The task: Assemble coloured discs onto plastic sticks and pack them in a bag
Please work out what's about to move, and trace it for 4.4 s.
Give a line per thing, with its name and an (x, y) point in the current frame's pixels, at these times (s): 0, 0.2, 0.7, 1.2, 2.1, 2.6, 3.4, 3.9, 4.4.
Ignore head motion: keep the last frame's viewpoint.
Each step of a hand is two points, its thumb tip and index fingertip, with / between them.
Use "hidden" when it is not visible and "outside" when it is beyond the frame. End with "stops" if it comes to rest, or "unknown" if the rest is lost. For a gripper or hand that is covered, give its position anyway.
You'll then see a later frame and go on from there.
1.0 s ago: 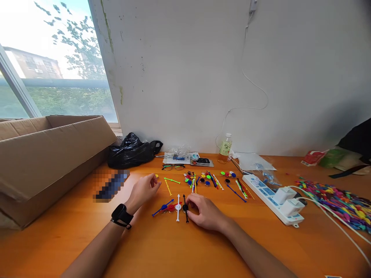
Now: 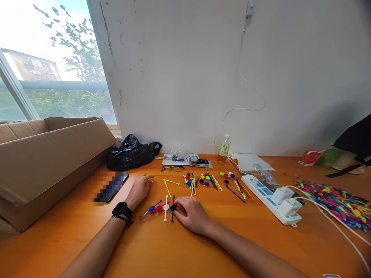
blue stick with disc: (152, 208) (145, 210) (142, 211) stops
red stick with disc: (159, 209) (153, 210) (149, 210) stops
black stick with disc: (173, 208) (167, 207) (165, 209) (165, 209) (165, 209) (165, 209) (165, 209) (165, 209) hidden
green disc: hidden hidden (187, 197) (185, 206) stops
yellow disc: (151, 175) (150, 174) (193, 195) (192, 203) (192, 209) (191, 213) stops
green plastic stick: (172, 181) (172, 181) (172, 181) (172, 181) (172, 181) (173, 185) (170, 187) (187, 193) (183, 187)
yellow plastic stick: (168, 188) (168, 188) (168, 188) (168, 188) (168, 188) (168, 188) (171, 185) (189, 193) (193, 199)
left hand: (150, 179)/(154, 178) (152, 173)/(157, 171) (192, 199)/(196, 192) (184, 211)/(195, 199) (189, 210)/(190, 213) (167, 184)/(169, 186) (162, 185)/(161, 189) (178, 193)/(176, 198) (180, 191)/(177, 198)
right hand: (178, 212)/(174, 210) (169, 211)/(167, 207) (200, 190)/(193, 197) (192, 200)/(191, 198) (190, 208)/(191, 208) (191, 218)/(189, 208) (190, 217)/(186, 202) (193, 195)/(196, 181) (198, 188)/(195, 190)

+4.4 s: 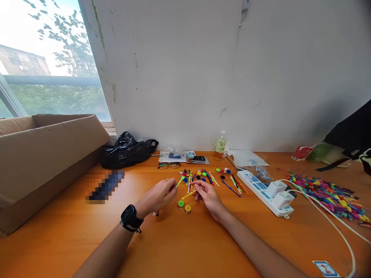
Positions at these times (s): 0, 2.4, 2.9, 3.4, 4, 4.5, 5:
green plastic stick: (179, 182) (190, 191) (190, 192) (190, 190) (187, 187) (185, 185) (195, 175)
yellow plastic stick: (190, 195) (202, 212) stops
left hand: (177, 186)/(173, 194) (183, 190)/(183, 197) (186, 194)/(183, 200) (185, 192)/(183, 197) (183, 189)/(181, 194) (182, 181)/(180, 191) (181, 206)/(183, 207)

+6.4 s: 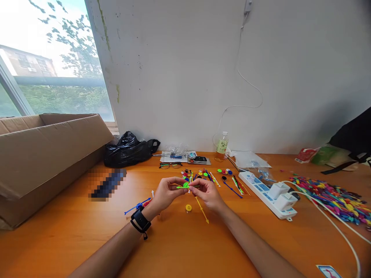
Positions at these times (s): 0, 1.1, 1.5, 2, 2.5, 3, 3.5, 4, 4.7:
green disc: (186, 185) (187, 186) (188, 186) (187, 188) (186, 190) (186, 192) (186, 192) (187, 192) (171, 188)
green plastic stick: (185, 186) (186, 186) (188, 187) (187, 189) (186, 190) (186, 193) (187, 193) (187, 193) (172, 188)
left hand: (190, 189)/(188, 185) (191, 189)/(191, 186) (189, 189)/(191, 186) (189, 189)/(189, 187) (188, 189)/(188, 188) (188, 191)/(186, 195) (186, 192)/(183, 196) (188, 192)/(182, 196) (174, 188)/(173, 188)
right hand: (189, 188)/(189, 188) (188, 187)/(188, 182) (190, 187)/(188, 184) (188, 188)/(187, 187) (188, 189)/(187, 188) (186, 193)/(187, 192) (185, 195)/(185, 192) (185, 195)/(185, 192) (207, 189)/(203, 189)

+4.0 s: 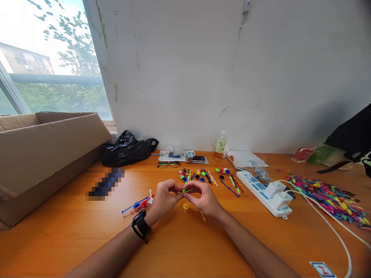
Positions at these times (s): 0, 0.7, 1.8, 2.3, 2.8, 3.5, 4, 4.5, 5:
green disc: (184, 191) (168, 187) (164, 187) (163, 186) stops
yellow disc: (185, 206) (185, 206) (185, 206) (185, 206) (186, 207) (184, 204) (183, 205) (184, 197) (185, 189)
green plastic stick: (184, 192) (169, 187) (162, 187) (162, 185) (161, 182) stops
yellow plastic stick: (202, 214) (202, 214) (202, 214) (202, 214) (199, 211) (190, 203) (192, 203) (190, 201) (189, 187)
left hand: (185, 191)/(179, 195) (171, 187)/(171, 187) (161, 186)/(166, 190) (169, 184)/(173, 185) (187, 209)/(186, 208) (184, 208)/(184, 206) (184, 209)/(186, 205) (185, 200)/(188, 196) (187, 192)/(188, 184)
right hand: (182, 194)/(182, 191) (204, 188)/(201, 188) (197, 183)/(198, 185) (193, 187)/(194, 191) (192, 195)/(192, 197) (199, 206)/(195, 204) (200, 209)/(195, 204) (196, 202)/(190, 201) (191, 184)/(189, 185)

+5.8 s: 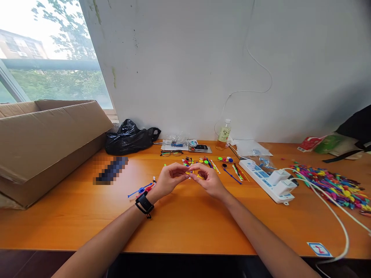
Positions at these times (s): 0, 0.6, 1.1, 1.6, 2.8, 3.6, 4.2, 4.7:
yellow disc: (189, 174) (189, 174) (190, 174) hidden (185, 199) stops
yellow plastic stick: (193, 175) (191, 174) (192, 175) (195, 183) (192, 191) (192, 175) (198, 173) (205, 175)
left hand: (191, 176)/(189, 171) (193, 176)/(189, 175) (194, 177)/(190, 178) (193, 194)/(185, 193) (185, 198)/(182, 199) (180, 174)/(187, 173) (183, 184)/(201, 166) (188, 187)/(206, 169)
right hand: (190, 174)/(188, 172) (191, 173)/(189, 172) (190, 175)/(190, 175) (187, 192)/(189, 193) (185, 195)/(189, 195) (188, 176)/(187, 182) (184, 176)/(186, 178) (185, 177)/(183, 174)

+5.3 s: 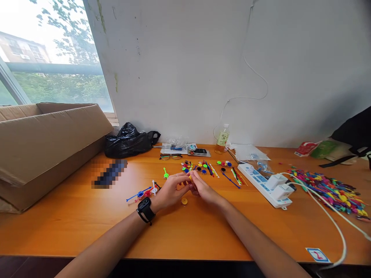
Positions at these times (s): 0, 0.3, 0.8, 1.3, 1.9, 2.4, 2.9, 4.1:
yellow disc: (184, 201) (184, 201) (184, 201) (184, 201) (184, 203) (184, 204) (185, 198) (143, 181)
yellow plastic stick: (191, 176) (184, 179) (185, 194) (185, 198) (184, 201) (184, 202) (181, 201) (145, 180)
left hand: (193, 186)/(195, 184) (187, 182)/(189, 183) (185, 195)/(182, 201) (183, 200)/(180, 204) (184, 201)/(181, 205) (184, 201)/(182, 204) (187, 201)/(185, 203) (154, 180)/(152, 176)
right hand: (191, 172)/(187, 180) (187, 180)/(189, 176) (188, 193)/(187, 186) (186, 200)/(184, 191) (185, 201)/(184, 194) (186, 203)/(184, 195) (184, 191)/(186, 187) (184, 183)/(186, 189)

